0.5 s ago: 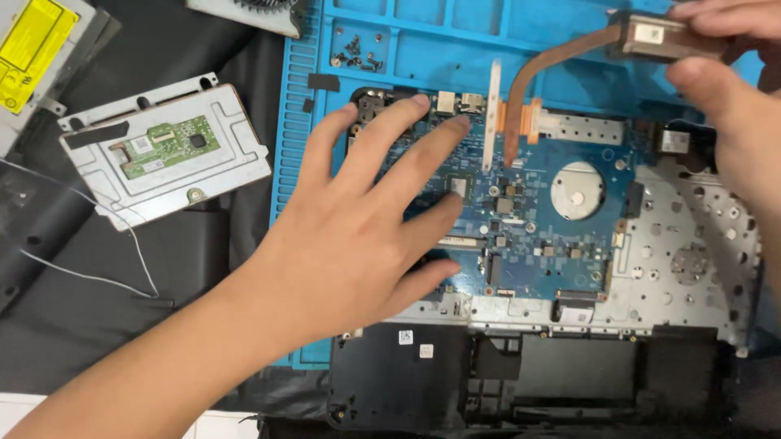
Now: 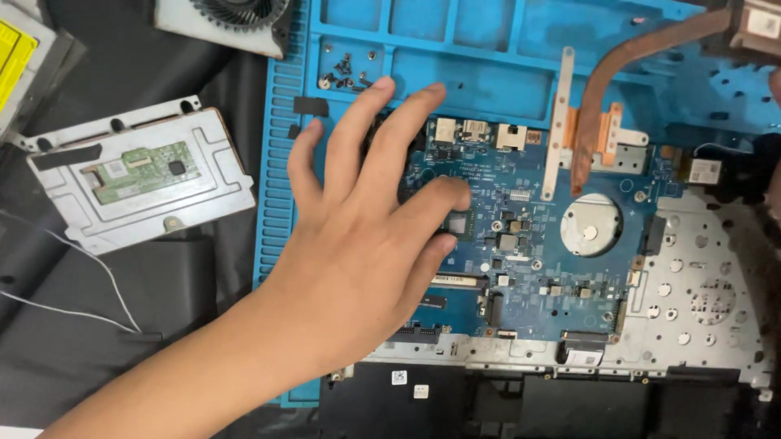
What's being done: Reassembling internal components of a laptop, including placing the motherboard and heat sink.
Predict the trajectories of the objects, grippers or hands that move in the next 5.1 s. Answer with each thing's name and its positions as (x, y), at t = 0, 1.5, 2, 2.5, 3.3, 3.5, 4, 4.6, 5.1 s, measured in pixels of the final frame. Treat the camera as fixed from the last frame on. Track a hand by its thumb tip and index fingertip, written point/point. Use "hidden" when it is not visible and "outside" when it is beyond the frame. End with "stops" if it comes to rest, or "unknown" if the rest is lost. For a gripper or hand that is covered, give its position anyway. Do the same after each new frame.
copper heat sink with heat pipe: (665, 38) hidden hidden (583, 98) (516, 155) (520, 155) (516, 159) stops
left hand: (443, 244)/(454, 209) (434, 248)/(453, 214) (419, 271)/(425, 236) (401, 298)/(386, 270) (417, 268)/(415, 184) (399, 249)/(419, 181) (410, 260)/(420, 180) (416, 263)/(420, 183) (418, 264)/(428, 179)

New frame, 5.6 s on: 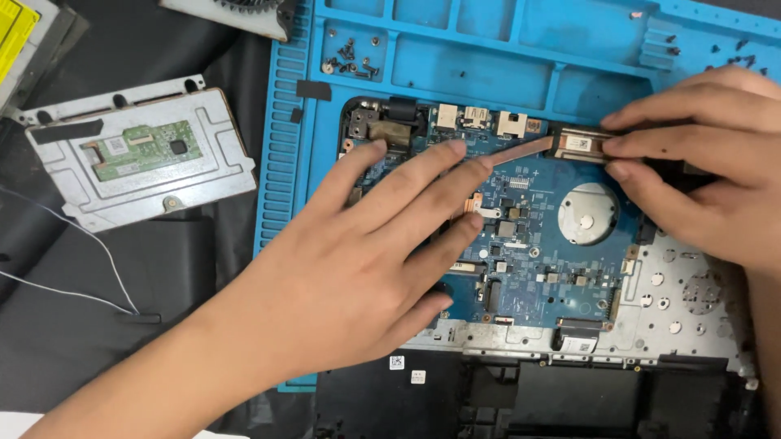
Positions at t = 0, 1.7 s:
right hand: (613, 162)/(612, 140) (729, 157)/(749, 81)

